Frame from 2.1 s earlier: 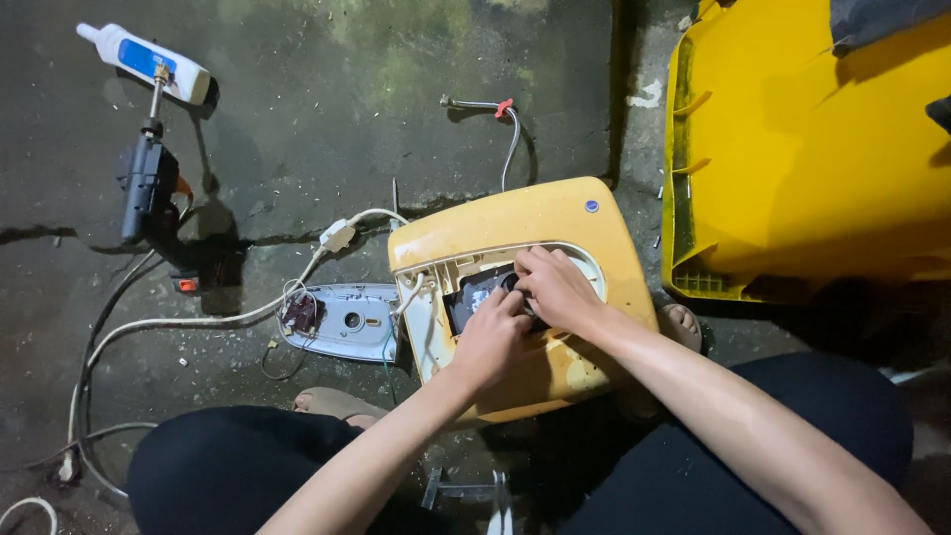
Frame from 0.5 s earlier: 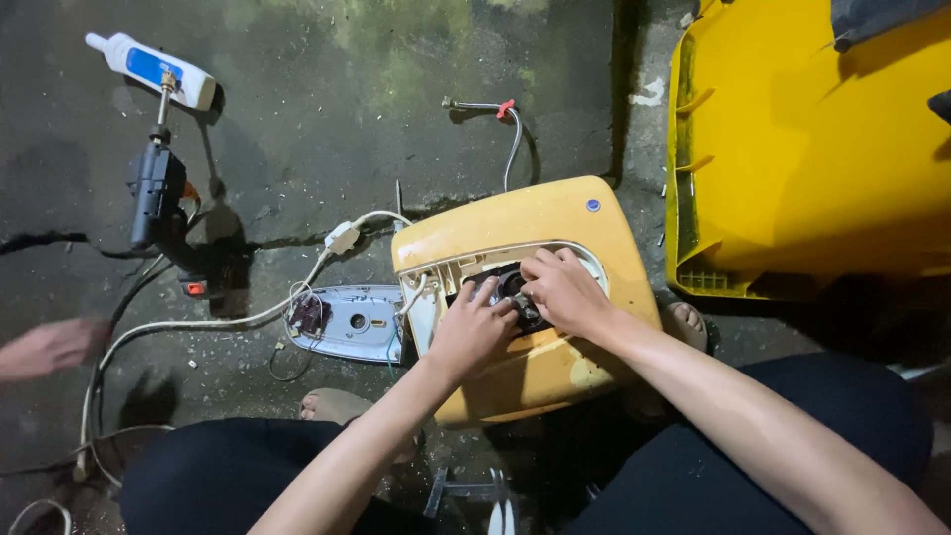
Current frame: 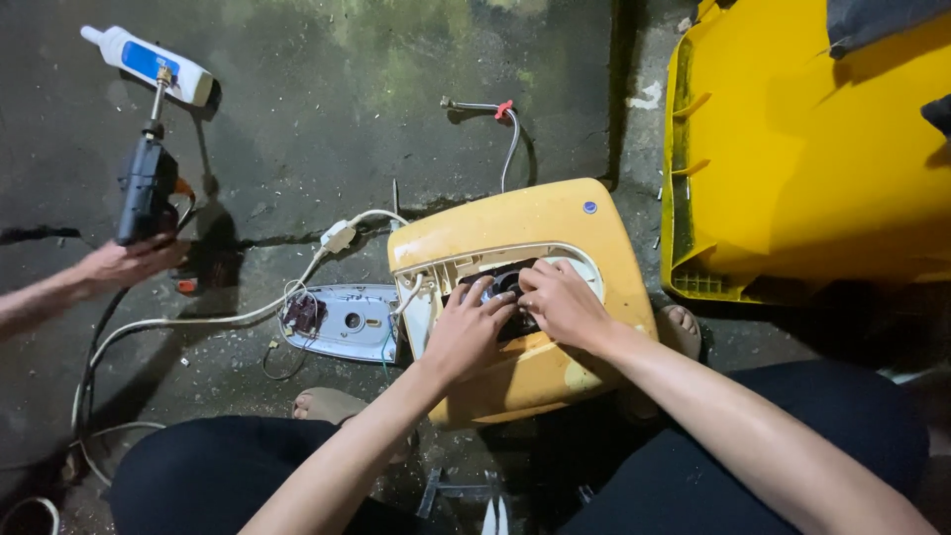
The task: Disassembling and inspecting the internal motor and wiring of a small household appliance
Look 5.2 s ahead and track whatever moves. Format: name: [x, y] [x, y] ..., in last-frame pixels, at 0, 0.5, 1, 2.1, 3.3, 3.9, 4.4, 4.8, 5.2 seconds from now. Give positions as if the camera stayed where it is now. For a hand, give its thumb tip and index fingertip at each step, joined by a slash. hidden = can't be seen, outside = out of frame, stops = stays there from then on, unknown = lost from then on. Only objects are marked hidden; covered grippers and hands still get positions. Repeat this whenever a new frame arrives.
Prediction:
left hand: [499, 330]/[511, 305] [503, 294]/[504, 285] [513, 281]/[510, 283] [515, 333]/[510, 319] [519, 329]/[511, 311] [517, 317]/[513, 311] [515, 318]/[512, 314] [515, 319]/[513, 314] [517, 314]/[518, 307]
right hand: [528, 302]/[534, 312] [524, 308]/[530, 314] [527, 311]/[537, 317] [526, 304]/[523, 304] [528, 305]/[526, 302] [519, 304]/[519, 299] [526, 300]/[523, 285] [540, 296]/[543, 292] [542, 316]/[544, 308]

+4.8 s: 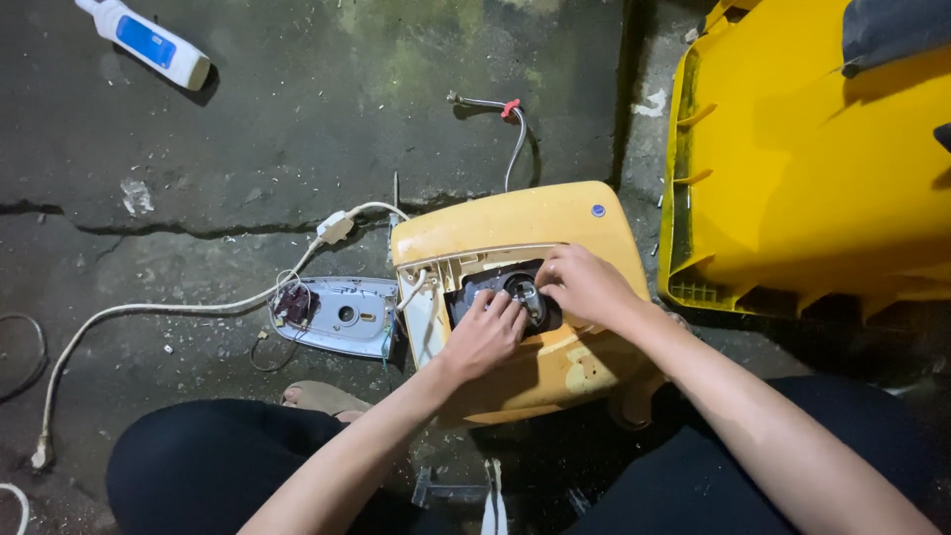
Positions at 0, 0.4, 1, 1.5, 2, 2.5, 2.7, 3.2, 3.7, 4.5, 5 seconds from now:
right hand: [545, 294]/[547, 290] [545, 314]/[548, 306] [535, 314]/[541, 309] [539, 317]/[538, 314] [539, 285]/[530, 284] [535, 293]/[522, 295] [532, 292]/[519, 301] [536, 303]/[529, 293] [529, 304]/[528, 301] stops

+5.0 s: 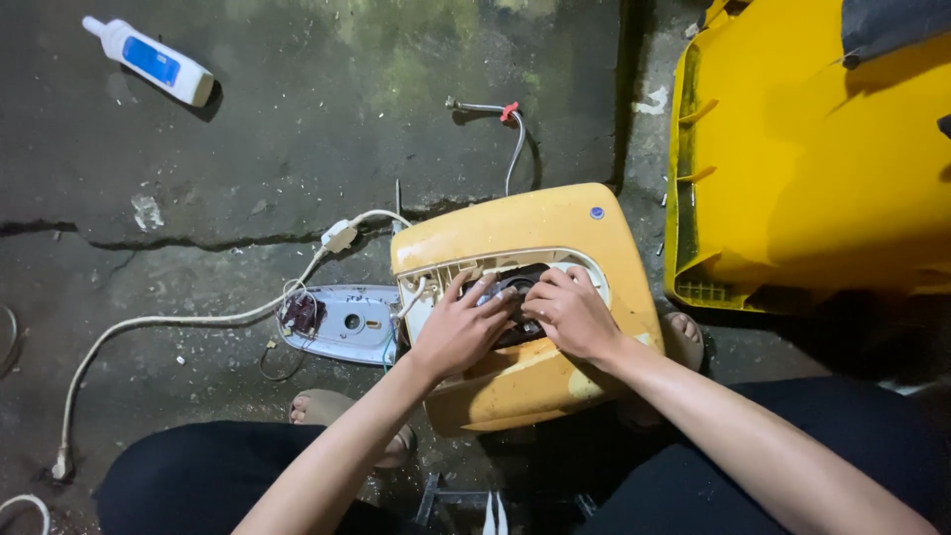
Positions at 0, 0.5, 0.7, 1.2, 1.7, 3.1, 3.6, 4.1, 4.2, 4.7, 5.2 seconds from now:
left hand: [512, 318]/[506, 311] [509, 327]/[508, 311] [518, 341]/[512, 328] [517, 338]/[515, 315] [527, 334]/[521, 316] [501, 295]/[502, 289] [513, 343]/[510, 333] [516, 334]/[512, 319] [517, 334]/[514, 317] [519, 322]/[516, 317] [514, 318]/[510, 318]
right hand: [530, 309]/[527, 312] [533, 309]/[529, 309] [534, 307]/[529, 307] [529, 304]/[527, 305] [530, 305]/[527, 304] [529, 314]/[528, 313] [528, 304]/[526, 304] [525, 304]/[522, 303] [524, 303]/[522, 302] [528, 306]/[525, 303] [543, 323]/[544, 314]

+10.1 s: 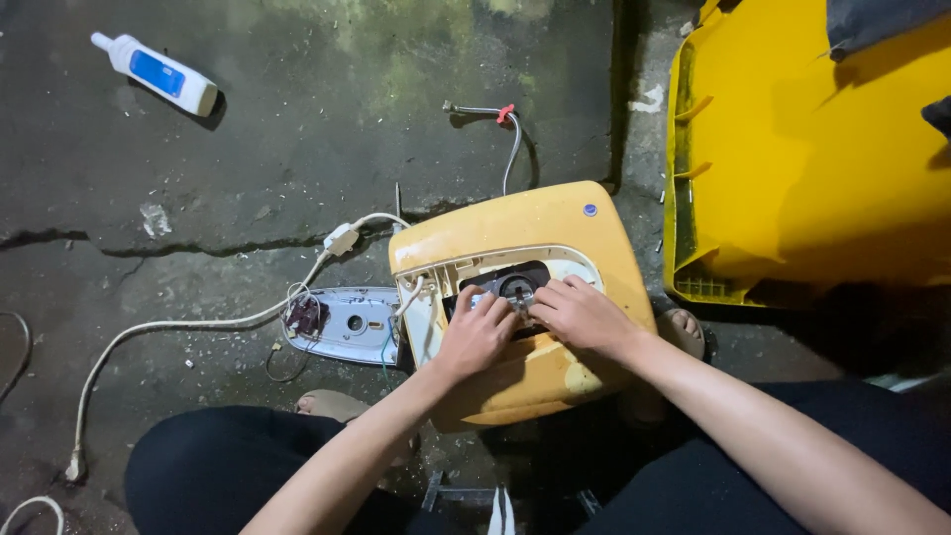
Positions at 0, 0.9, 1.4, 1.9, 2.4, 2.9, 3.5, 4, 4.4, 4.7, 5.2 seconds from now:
left hand: [514, 314]/[510, 317] [492, 304]/[495, 285] [492, 329]/[493, 311] [515, 294]/[510, 287] [518, 289]/[511, 290] [520, 287]/[512, 287] [520, 291]/[513, 287] [503, 309]/[503, 293] [516, 328]/[512, 323] [525, 334]/[516, 328] [523, 322]/[519, 319]

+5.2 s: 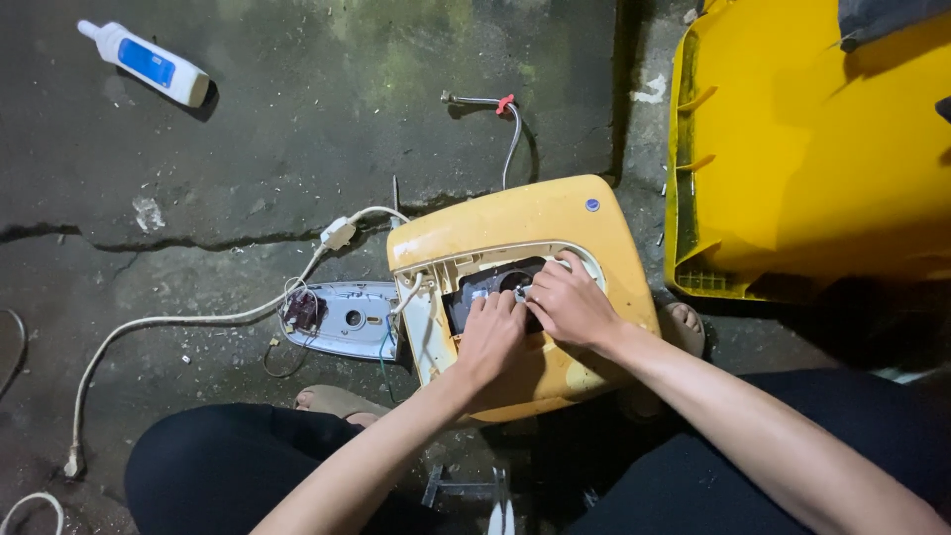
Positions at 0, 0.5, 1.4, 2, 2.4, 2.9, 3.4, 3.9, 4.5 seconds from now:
right hand: [525, 303]/[535, 299] [526, 314]/[537, 309] [536, 314]/[540, 301] [545, 302]/[556, 307] [538, 298]/[559, 301] [541, 301]/[553, 313] [543, 310]/[549, 323] [539, 313]/[545, 310] [531, 301]/[538, 297]

